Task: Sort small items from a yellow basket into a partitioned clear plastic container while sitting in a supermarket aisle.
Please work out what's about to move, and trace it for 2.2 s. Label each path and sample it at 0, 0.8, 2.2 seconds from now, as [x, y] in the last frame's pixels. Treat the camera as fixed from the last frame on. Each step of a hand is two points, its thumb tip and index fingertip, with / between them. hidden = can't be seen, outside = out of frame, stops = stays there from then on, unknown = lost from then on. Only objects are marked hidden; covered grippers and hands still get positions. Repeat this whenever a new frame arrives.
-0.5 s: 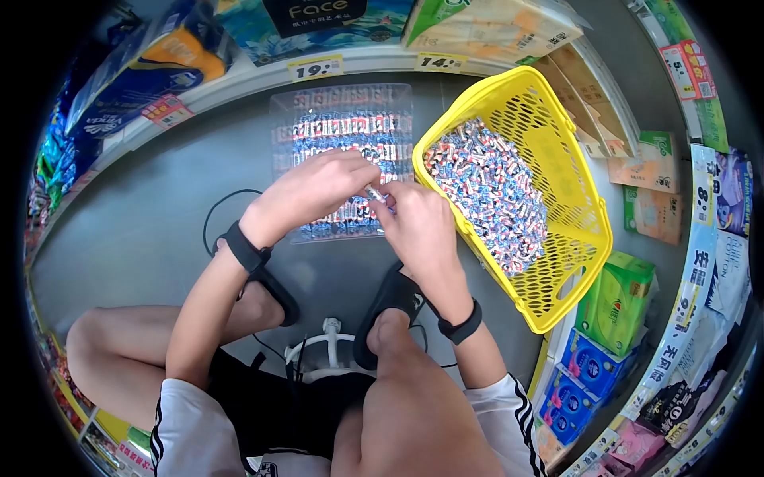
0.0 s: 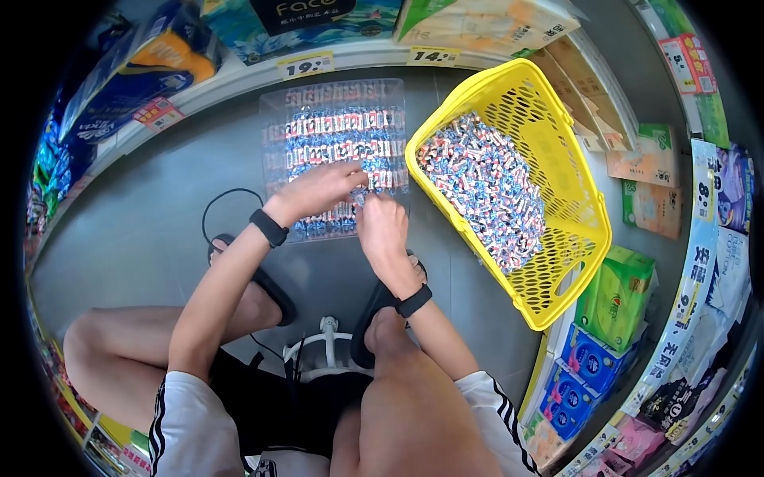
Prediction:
right hand: [363, 204]/[370, 202] [372, 207]/[372, 208] [359, 220]/[370, 212]

